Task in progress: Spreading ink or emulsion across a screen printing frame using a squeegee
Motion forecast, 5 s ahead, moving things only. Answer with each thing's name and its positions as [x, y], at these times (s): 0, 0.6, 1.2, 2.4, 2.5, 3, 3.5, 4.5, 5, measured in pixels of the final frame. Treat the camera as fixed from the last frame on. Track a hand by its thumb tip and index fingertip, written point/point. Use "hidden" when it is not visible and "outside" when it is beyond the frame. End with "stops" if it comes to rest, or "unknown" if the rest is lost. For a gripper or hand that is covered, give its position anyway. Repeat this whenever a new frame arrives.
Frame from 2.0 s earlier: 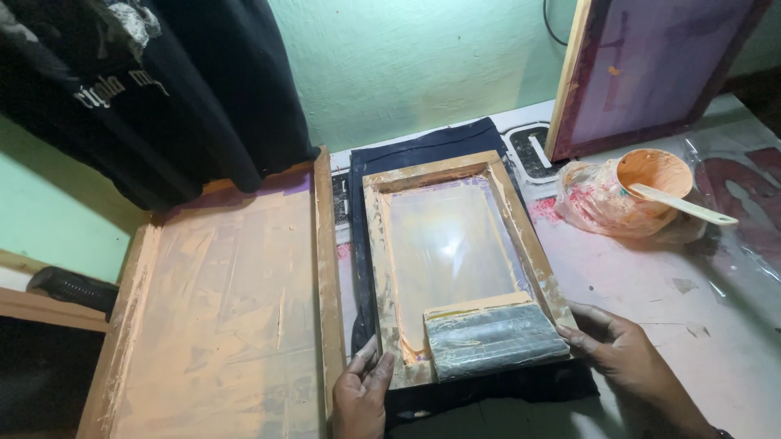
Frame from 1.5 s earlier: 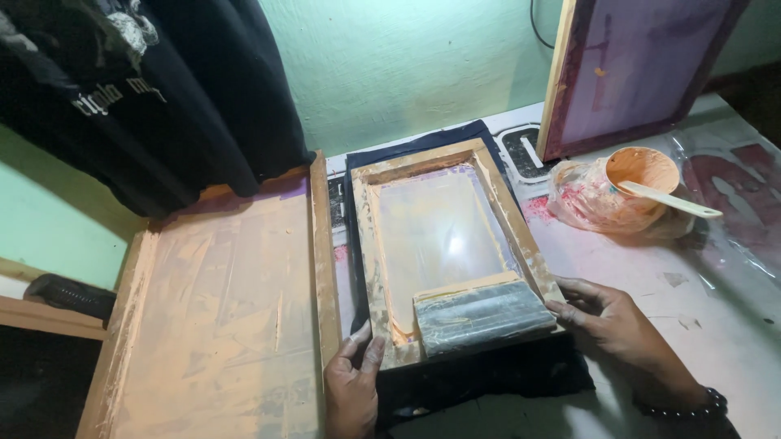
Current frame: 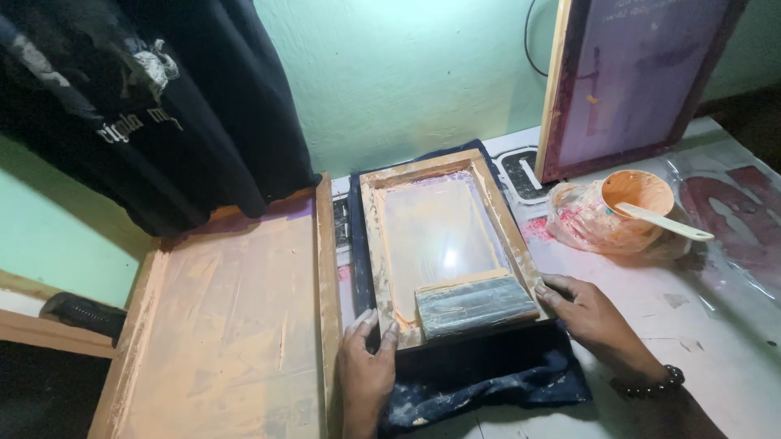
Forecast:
metal-handled squeegee: [476, 305] [466, 311] [445, 196] [443, 251] [451, 283] [431, 234] [424, 183] [448, 262] [436, 198]
left hand: [391, 326]/[377, 313] [410, 316]/[406, 313] [399, 252]/[393, 233] [427, 264]/[430, 257] [433, 295]/[438, 286] [417, 260]/[422, 246] [409, 196]/[413, 189] [425, 276]/[435, 262] [422, 219]/[421, 207]
right hand: [536, 289]/[519, 277] [491, 326]/[461, 299] [459, 201]/[462, 194] [443, 244]/[456, 256] [449, 277]/[456, 283] [444, 238]/[440, 233] [435, 199]/[441, 184] [476, 255]/[461, 258] [447, 220]/[455, 204]

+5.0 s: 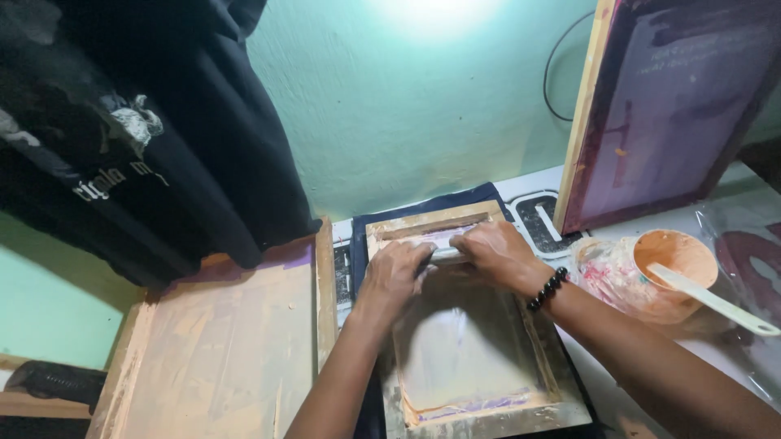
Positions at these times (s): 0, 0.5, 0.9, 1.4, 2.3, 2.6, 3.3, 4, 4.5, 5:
metal-handled squeegee: [444, 254] [466, 333] [424, 244] [468, 403] [438, 247] [465, 332] [441, 293] [419, 278] [459, 392] [455, 328]
left hand: [430, 277]/[428, 264] [445, 346]/[447, 328] [408, 260]/[408, 245] [455, 415]/[449, 383] [424, 259]/[424, 241] [441, 345]/[445, 334] [422, 311]/[421, 299] [406, 298]/[407, 281] [441, 408]/[443, 382] [428, 337]/[438, 319]
right hand: [457, 278]/[465, 259] [482, 340]/[486, 330] [436, 264]/[443, 246] [478, 395]/[478, 379] [456, 262]/[460, 244] [490, 330]/[486, 327] [460, 295]/[457, 289] [436, 279]/[444, 283] [482, 377]/[479, 378] [495, 312]/[469, 313]

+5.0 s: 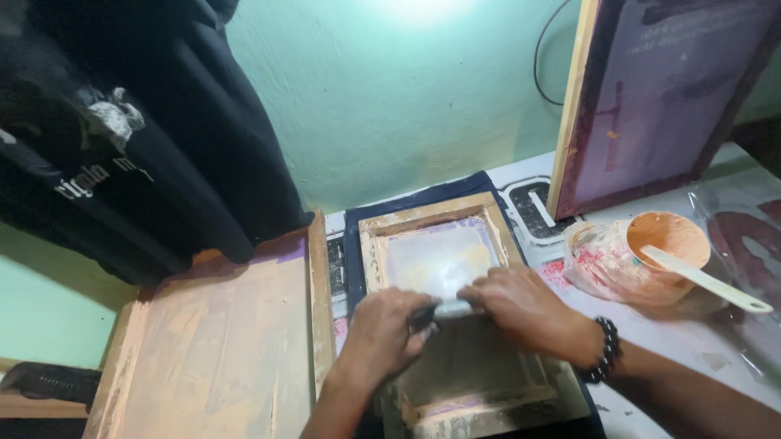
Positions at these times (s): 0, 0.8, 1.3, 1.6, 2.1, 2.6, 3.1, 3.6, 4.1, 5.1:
metal-handled squeegee: [451, 311] [469, 362] [435, 285] [438, 275] [415, 283] [449, 382] [451, 313] [437, 240] [478, 373] [416, 246]
left hand: [425, 320]/[435, 302] [447, 380]/[451, 349] [421, 308]/[418, 297] [418, 298]/[419, 282] [403, 302]/[402, 283] [429, 406]/[434, 372] [423, 338]/[429, 321] [416, 262]/[417, 251] [444, 397]/[454, 364] [399, 264]/[398, 255]
right hand: [491, 294]/[466, 295] [494, 358]/[497, 352] [460, 284]/[454, 280] [468, 277]/[462, 274] [434, 274]/[442, 281] [476, 372]/[473, 370] [472, 306]/[473, 309] [456, 263]/[470, 247] [514, 366]/[513, 369] [436, 254]/[444, 247]

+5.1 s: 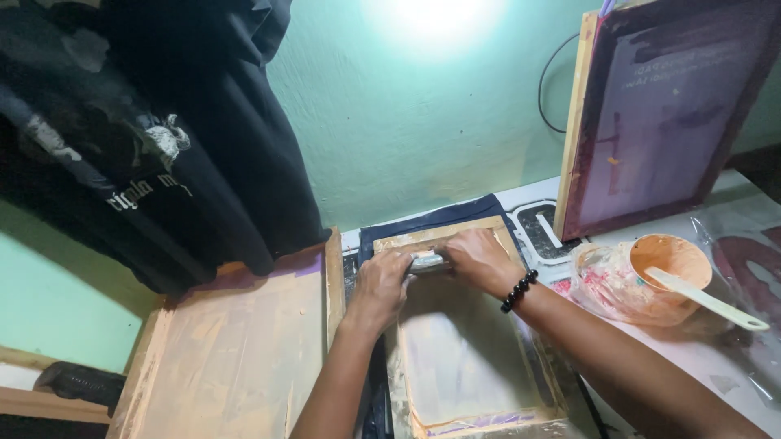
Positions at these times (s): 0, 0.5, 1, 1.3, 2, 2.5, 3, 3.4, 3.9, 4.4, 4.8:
metal-handled squeegee: [427, 261] [458, 409] [455, 321] [449, 257] [479, 378] [461, 333] [424, 266] [460, 413] [460, 332] [444, 262] [482, 384]
left hand: [411, 277]/[410, 269] [438, 425]/[439, 394] [429, 339]/[442, 326] [429, 279]/[431, 265] [454, 383]/[459, 369] [431, 347]/[444, 323] [407, 287]/[406, 275] [444, 427]/[439, 394] [430, 358]/[441, 339] [427, 281]/[424, 264] [449, 413]/[458, 376]
right hand: [446, 269]/[454, 263] [473, 394]/[478, 393] [484, 321]/[468, 306] [472, 269]/[473, 258] [517, 375]/[514, 374] [496, 325]/[475, 319] [447, 280]/[454, 272] [476, 391]/[484, 393] [493, 331]/[475, 318] [469, 278]/[474, 262] [512, 380]/[510, 377]

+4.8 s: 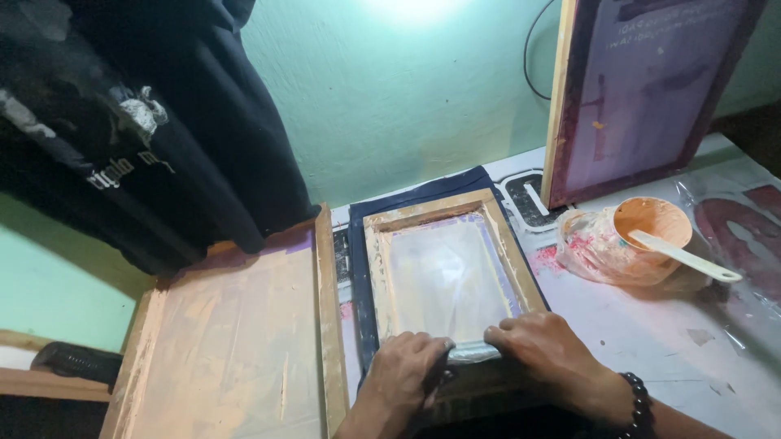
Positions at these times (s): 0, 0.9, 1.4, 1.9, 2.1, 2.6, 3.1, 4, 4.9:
metal-handled squeegee: [472, 354] [428, 247] [416, 292] [445, 290] [442, 289] [433, 226] [465, 348] [432, 267] [429, 259]
left hand: [440, 382]/[448, 347] [405, 264]/[405, 248] [398, 312]/[402, 292] [420, 315]/[421, 303] [425, 307]/[420, 304] [412, 250]/[414, 236] [435, 363]/[444, 341] [425, 289]/[411, 283] [412, 281]/[410, 263]
right hand: [501, 350]/[500, 347] [459, 257]/[455, 241] [446, 281]/[449, 288] [468, 291]/[469, 289] [469, 285]/[464, 286] [459, 241]/[464, 228] [498, 339]/[501, 347] [459, 269]/[454, 265] [451, 279]/[459, 260]

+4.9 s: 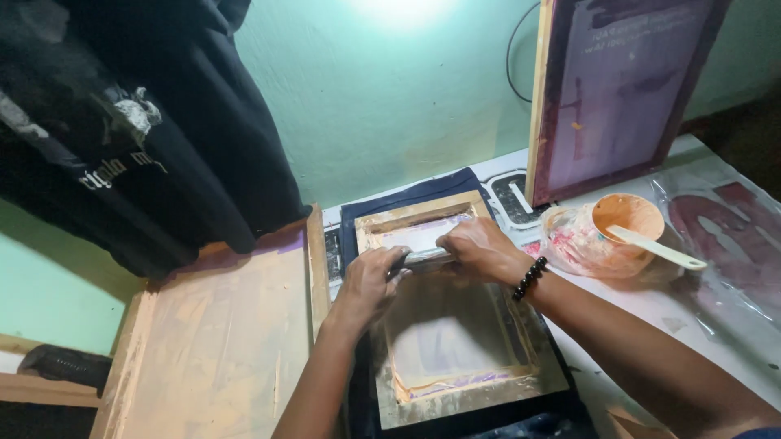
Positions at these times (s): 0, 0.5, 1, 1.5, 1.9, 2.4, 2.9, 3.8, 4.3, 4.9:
small wooden screen printing frame: [447, 299] [447, 299] [447, 299] [447, 299] [446, 299] [444, 299] [462, 316] [466, 317] [456, 301] [446, 290]
metal-handled squeegee: [425, 256] [456, 360] [466, 392] [473, 383] [473, 383] [479, 382] [496, 404] [502, 404] [490, 377] [482, 364]
left hand: [409, 277]/[406, 259] [431, 392]/[437, 355] outside/[447, 399] [387, 403]/[359, 372] [391, 388]/[368, 361] [373, 395]/[367, 363] [395, 417]/[367, 384] [402, 427]/[393, 402] [396, 406]/[386, 381] [416, 383]/[383, 379]
right hand: [446, 275]/[454, 256] [486, 353]/[488, 356] [483, 435]/[481, 371] [564, 365]/[553, 339] [555, 352]/[538, 328] [556, 358]/[544, 333] [571, 368]/[559, 349] [583, 378]/[569, 352] [567, 360]/[553, 330] [545, 346]/[546, 317]

